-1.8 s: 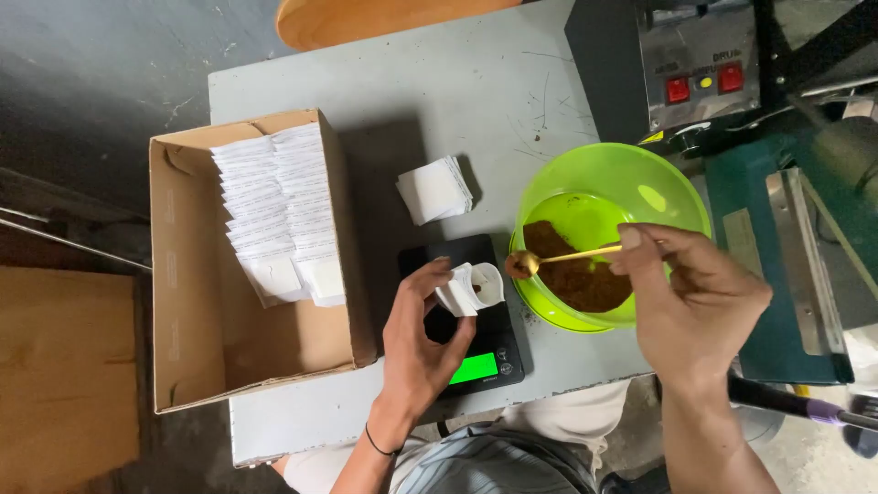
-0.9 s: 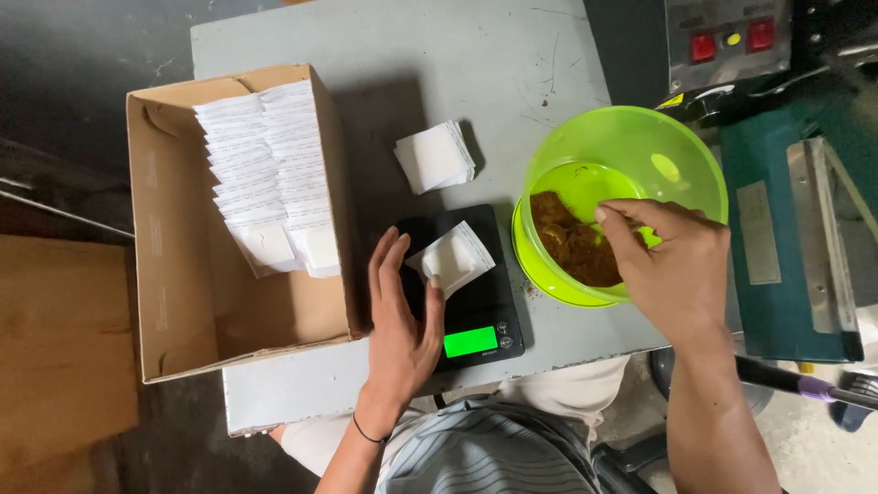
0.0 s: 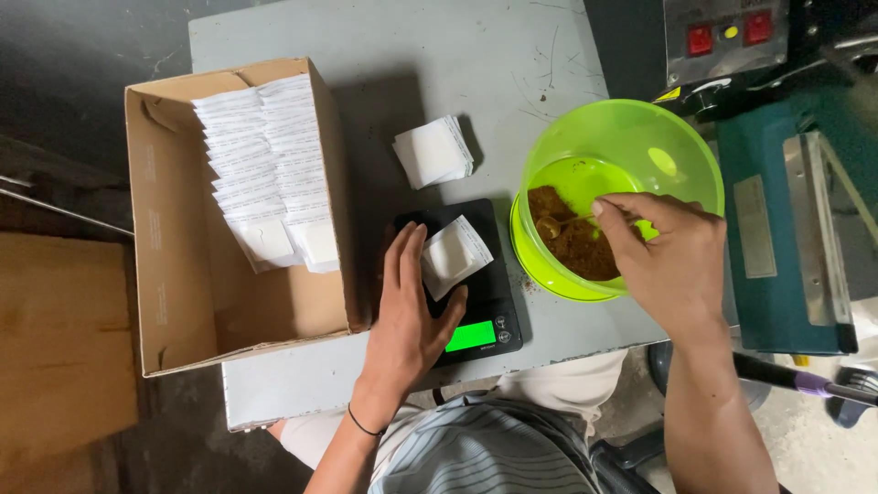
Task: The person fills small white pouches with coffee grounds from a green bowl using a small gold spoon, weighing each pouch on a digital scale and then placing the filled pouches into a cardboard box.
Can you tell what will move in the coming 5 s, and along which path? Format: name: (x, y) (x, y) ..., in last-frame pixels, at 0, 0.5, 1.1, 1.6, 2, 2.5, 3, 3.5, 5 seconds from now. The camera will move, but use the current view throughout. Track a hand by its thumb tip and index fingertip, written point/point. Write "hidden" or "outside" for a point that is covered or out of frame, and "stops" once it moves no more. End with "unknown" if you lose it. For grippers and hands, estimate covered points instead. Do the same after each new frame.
small gold spoon: (582, 217) (608, 202) (539, 244) (596, 221) (572, 239) (574, 254) (585, 258) stops
white filter pouch: (454, 255) (456, 251) (485, 249) (451, 255) (445, 252) (445, 252) (445, 252) (433, 264) (417, 298)
left hand: (461, 290)/(425, 227) (452, 278)/(435, 222) (490, 280)/(463, 238) (450, 281)/(437, 237) (432, 273)/(420, 237) (429, 276)/(419, 240) (423, 285)/(415, 247) (430, 301)/(416, 261) (442, 353)/(435, 288)
right hand: (599, 212)/(606, 195) (655, 194)/(654, 185) (578, 271)/(584, 258) (610, 212)/(612, 203) (599, 242)/(594, 239) (595, 245)/(614, 273) (507, 296)/(530, 329) (457, 259)/(466, 251) (449, 258)/(443, 238)

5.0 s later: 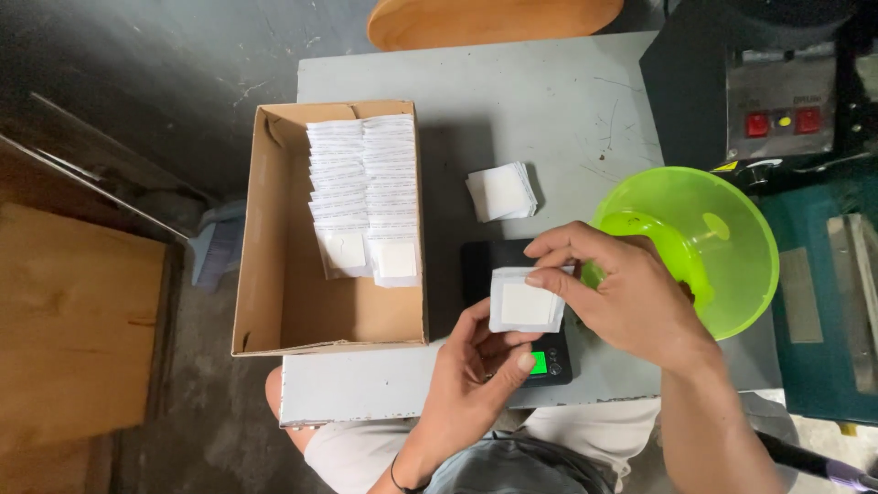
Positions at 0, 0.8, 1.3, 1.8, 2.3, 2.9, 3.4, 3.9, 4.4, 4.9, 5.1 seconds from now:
white filter pouch: (527, 299) (348, 280) (368, 264) (373, 263) (375, 255) (401, 253) stops
white filter pouch: hidden hidden hidden hidden hidden (497, 183) (502, 185) (500, 182) (501, 182) (506, 184) (510, 218)
left hand: (530, 357)/(517, 302) (350, 292)/(335, 296) (379, 287)/(364, 275) (396, 291)/(363, 282) (402, 283)/(358, 274) (394, 214)/(368, 233) (478, 205)/(474, 207) (475, 216)/(468, 218) (479, 215)/(466, 221) (528, 191)/(502, 211) (517, 236)/(491, 264)
right hand: (537, 275)/(532, 257) (383, 273)/(384, 270) (390, 262)/(380, 236) (401, 276)/(418, 211) (401, 275)/(421, 214) (481, 207)/(498, 223) (510, 195)/(535, 185) (505, 196)/(534, 188) (507, 197)/(531, 188) (512, 209)/(521, 202) (523, 251)/(527, 243)

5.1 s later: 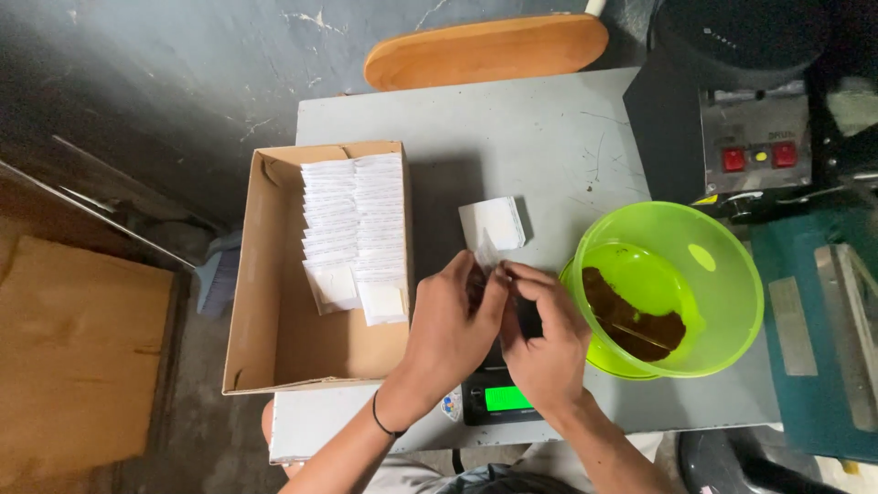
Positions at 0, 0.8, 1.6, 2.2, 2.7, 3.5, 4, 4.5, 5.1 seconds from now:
white filter pouch: (490, 258) (503, 346) (508, 342) (507, 340) (501, 331) (500, 335) (494, 329) (498, 322) (520, 351)
left hand: (498, 275)/(474, 302) (515, 358)/(511, 369) (521, 355)/(516, 363) (517, 353)/(515, 363) (516, 349)/(507, 361) (514, 348)/(506, 366) (507, 356)/(504, 357) (518, 373)/(505, 367) (518, 372)/(526, 313)
right hand: (505, 289)/(508, 282) (533, 366)/(519, 346) (533, 365)/(516, 345) (530, 362)/(514, 343) (529, 360)/(512, 340) (523, 355)/(518, 336) (532, 346)/(527, 352) (528, 346)/(511, 342) (539, 363)/(549, 377)

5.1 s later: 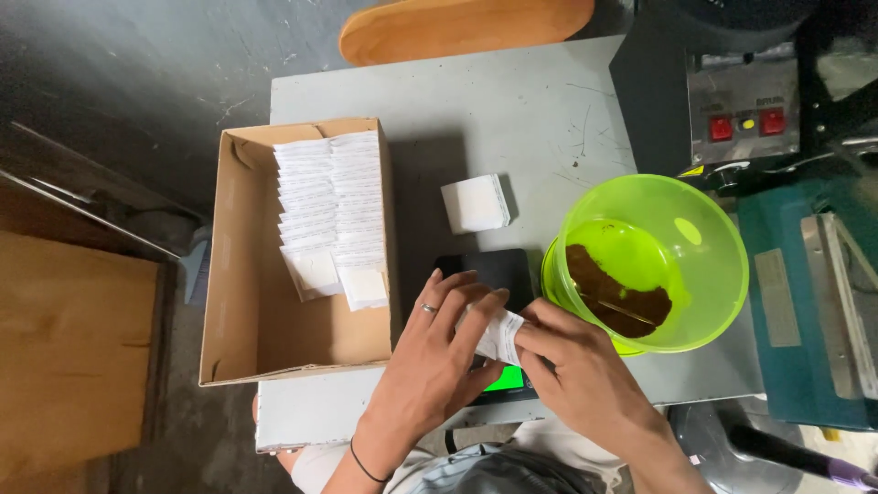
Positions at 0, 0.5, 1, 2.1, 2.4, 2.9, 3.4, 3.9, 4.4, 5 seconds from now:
small gold spoon: (617, 310) (617, 310) (617, 310) (605, 300) (606, 299) (639, 270) (646, 264) (653, 257) (661, 250) (685, 226)
white filter pouch: (499, 333) (507, 327) (513, 328) (573, 314) (587, 322) (583, 332) (579, 347) (599, 331) (565, 285) (567, 266)
left hand: (498, 355)/(504, 295) (519, 348)/(509, 300) (529, 353)/(514, 294) (596, 342)/(582, 286) (606, 352)/(595, 298) (600, 357)/(583, 304) (591, 364)/(580, 317) (609, 348)/(599, 298) (589, 312)/(563, 263) (592, 289)/(560, 239)
right hand: (519, 345)/(530, 358) (502, 357)/(518, 359) (503, 362)/(523, 332) (638, 309)/(639, 323) (640, 314)/(653, 327) (634, 265)/(635, 261) (640, 256)/(623, 254) (661, 278)/(652, 280) (682, 231)/(667, 239) (743, 199)/(719, 200)

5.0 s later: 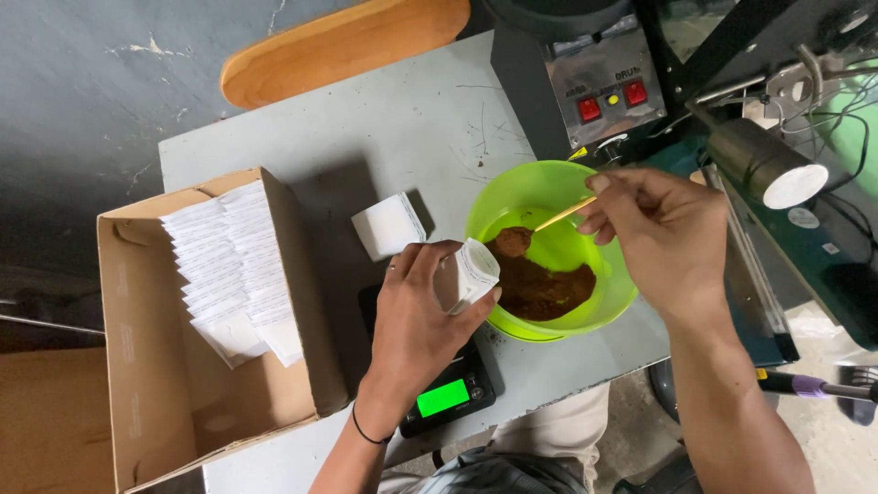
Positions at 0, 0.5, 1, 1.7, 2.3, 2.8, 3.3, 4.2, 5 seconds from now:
small gold spoon: (560, 217) (512, 251) (537, 243) (528, 257) (568, 212) (517, 248) (504, 279) (512, 259) (519, 266)
white filter pouch: (468, 276) (476, 275) (474, 279) (462, 284) (471, 272) (479, 270) (463, 284) (420, 318) (403, 322)
left hand: (495, 294)/(458, 250) (501, 290)/(465, 250) (501, 294)/(469, 249) (494, 299)/(458, 257) (495, 288)/(460, 251) (501, 286)/(464, 246) (495, 300)/(463, 261) (433, 338)/(411, 297) (370, 357)/(355, 321)
right hand: (604, 179)/(586, 184) (542, 244)/(525, 231) (588, 230)/(576, 215) (546, 241)/(533, 246) (616, 181)/(595, 178) (544, 230)/(533, 227) (565, 292)/(538, 275) (545, 244)/(534, 242) (540, 249)/(540, 244)

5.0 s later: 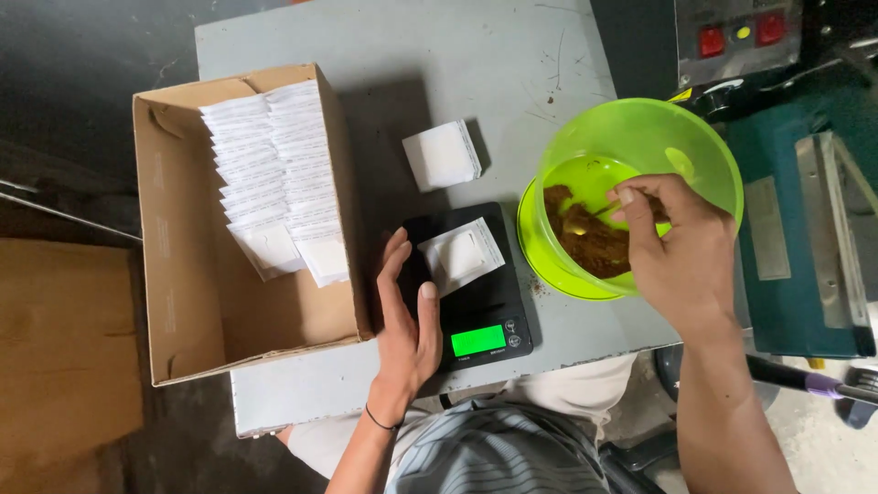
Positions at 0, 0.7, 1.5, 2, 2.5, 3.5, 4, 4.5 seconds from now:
small gold spoon: (604, 211) (587, 209) (634, 190) (605, 259) (594, 228) (563, 265) (604, 231) (607, 214)
white filter pouch: (461, 255) (470, 253) (487, 240) (527, 249) (539, 250) (536, 252) (527, 252) (475, 250)
left hand: (423, 286)/(408, 248) (472, 288)/(439, 220) (487, 268)/(478, 224) (523, 271)/(515, 223) (530, 269)/(524, 221) (537, 269)/(519, 228) (529, 274)/(515, 230) (469, 279)/(463, 229)
right hand: (626, 197)/(627, 191) (600, 212)/(601, 203) (659, 201)/(646, 190) (660, 299)/(625, 275) (648, 205)/(622, 214) (566, 301)/(569, 279) (667, 212)/(629, 219) (627, 219)/(611, 208)

